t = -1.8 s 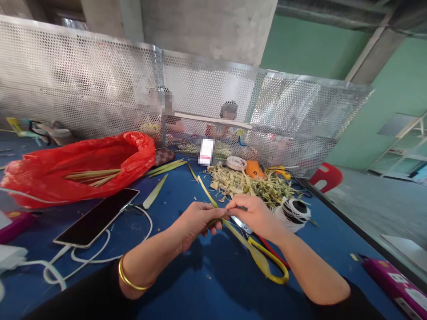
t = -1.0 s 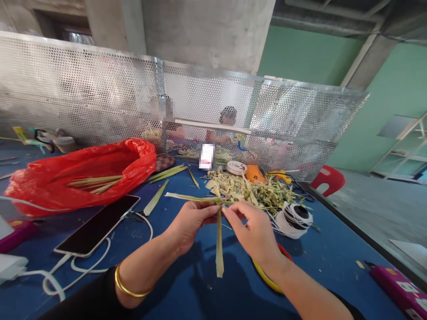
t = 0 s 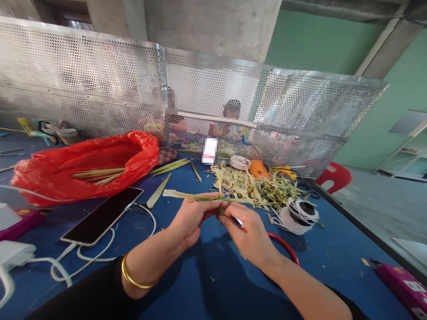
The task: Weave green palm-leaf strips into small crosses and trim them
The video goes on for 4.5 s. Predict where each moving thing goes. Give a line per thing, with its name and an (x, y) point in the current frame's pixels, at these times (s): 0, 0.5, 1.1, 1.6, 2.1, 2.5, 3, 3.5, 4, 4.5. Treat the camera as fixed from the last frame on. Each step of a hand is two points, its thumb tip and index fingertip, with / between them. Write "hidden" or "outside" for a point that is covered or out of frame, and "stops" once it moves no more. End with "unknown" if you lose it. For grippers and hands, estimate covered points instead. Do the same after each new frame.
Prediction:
woven green palm-leaf cross: (220, 201) (218, 197) (223, 203) (231, 230) (233, 230) (233, 233) (226, 214) (225, 218) (226, 218) (227, 203)
left hand: (222, 202)/(220, 196) (218, 199)/(218, 194) (227, 203)/(225, 207) (235, 227)/(238, 235) (242, 234)/(235, 246) (240, 240)/(232, 250) (232, 206)/(231, 216) (232, 217)/(227, 222) (232, 215)/(230, 220) (230, 209)/(230, 202)
right hand: (223, 217)/(229, 228) (228, 209)/(229, 215) (228, 211)/(227, 224) (227, 211)/(226, 212) (227, 206)/(229, 211) (226, 207)/(225, 212) (236, 214)/(234, 216) (236, 215)/(237, 219) (237, 212)/(238, 218) (253, 192)/(249, 197)

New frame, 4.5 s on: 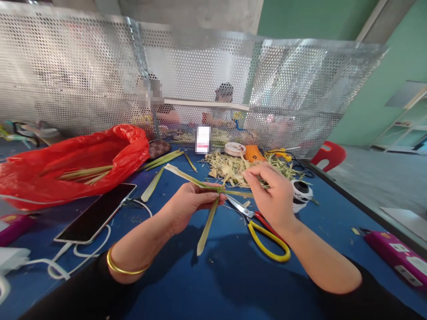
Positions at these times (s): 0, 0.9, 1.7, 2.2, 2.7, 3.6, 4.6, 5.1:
woven green palm-leaf cross: (220, 190) (217, 190) (213, 189) (217, 197) (220, 201) (223, 193) (228, 234) (209, 205)
left hand: (222, 195)/(222, 189) (217, 192)/(218, 184) (214, 187)/(214, 187) (221, 192)/(218, 195) (217, 190)/(216, 197) (225, 196)/(226, 193) (244, 230)/(236, 246) (212, 186)/(216, 201)
right hand: (244, 176)/(241, 182) (213, 206)/(218, 219) (222, 194)/(222, 203) (218, 197)/(219, 199) (220, 197)/(222, 201) (234, 176)/(231, 185) (216, 203)/(223, 211) (218, 212)/(207, 214)

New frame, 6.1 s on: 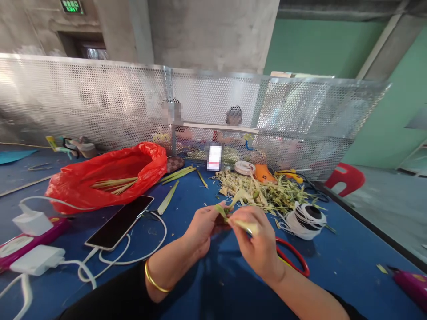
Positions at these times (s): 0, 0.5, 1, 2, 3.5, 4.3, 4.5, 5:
woven green palm-leaf cross: (225, 215) (230, 212) (234, 211) (230, 210) (233, 212) (235, 214) (235, 215) (237, 225)
left hand: (228, 200)/(232, 211) (235, 207)/(234, 212) (233, 216)/(239, 207) (236, 218)/(238, 219) (233, 216)/(230, 212) (237, 219)/(230, 212) (237, 221)/(232, 212) (238, 233)/(243, 231)
right hand: (235, 221)/(230, 220) (237, 207)/(240, 216) (240, 206)/(242, 215) (241, 211)/(237, 214) (255, 193)/(248, 200) (238, 218)/(243, 227) (236, 218)/(245, 230) (236, 214)/(238, 222)

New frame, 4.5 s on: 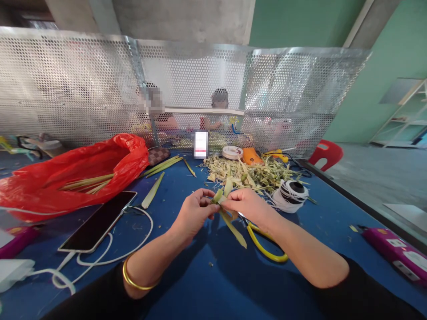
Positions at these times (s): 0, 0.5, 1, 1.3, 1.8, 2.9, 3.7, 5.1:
woven green palm-leaf cross: (220, 201) (223, 210) (233, 227) (232, 225) (228, 224) (205, 192) (213, 192) (213, 194)
left hand: (222, 206)/(217, 198) (224, 218)/(229, 215) (237, 238)/(239, 240) (241, 232)/(237, 235) (241, 230)/(237, 237) (212, 189)/(213, 194) (222, 199)/(221, 202) (219, 197)/(216, 194)
right hand: (221, 203)/(230, 213) (221, 200)/(224, 207) (235, 182)/(234, 190) (229, 184)/(229, 192) (227, 184)/(223, 189) (209, 209)/(211, 217) (212, 207)/(211, 220) (221, 203)/(224, 213)

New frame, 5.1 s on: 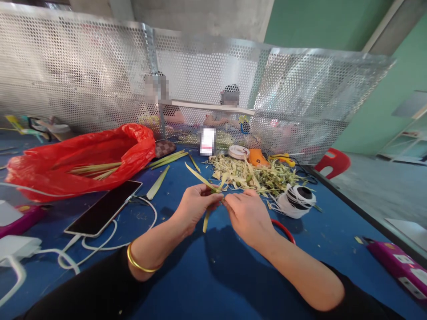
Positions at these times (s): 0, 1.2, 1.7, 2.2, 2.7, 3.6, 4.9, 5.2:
woven green palm-leaf cross: (220, 191) (228, 208) (229, 211) (229, 215) (234, 222) (230, 222) (221, 192) (217, 190)
left hand: (226, 195)/(222, 192) (233, 208)/(230, 212) (237, 214)/(234, 217) (238, 213)/(235, 223) (244, 223)/(239, 234) (244, 229)/(238, 237) (224, 190)/(227, 194) (225, 196)/(225, 196)
right hand: (227, 200)/(229, 211) (230, 192)/(233, 200) (233, 188)/(239, 194) (225, 200)/(224, 204) (230, 195)/(232, 200) (222, 202)/(223, 209) (233, 185)/(230, 191) (215, 204)/(215, 218)

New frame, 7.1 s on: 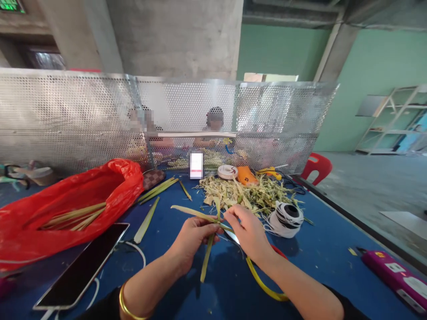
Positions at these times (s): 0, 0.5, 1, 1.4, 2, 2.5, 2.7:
woven green palm-leaf cross: (218, 222) (229, 226) (220, 232) (216, 228) (215, 221) (213, 217) (211, 217)
left hand: (222, 226)/(223, 223) (236, 227)/(234, 234) (231, 237)/(222, 249) (225, 229)/(220, 240) (221, 217)/(220, 222) (214, 208)/(218, 216) (217, 212)/(217, 216)
right hand: (227, 213)/(229, 223) (229, 211)/(232, 220) (214, 225)/(219, 232) (212, 207)/(212, 217) (230, 233)/(233, 244) (237, 223)/(235, 228) (237, 225)/(235, 232)

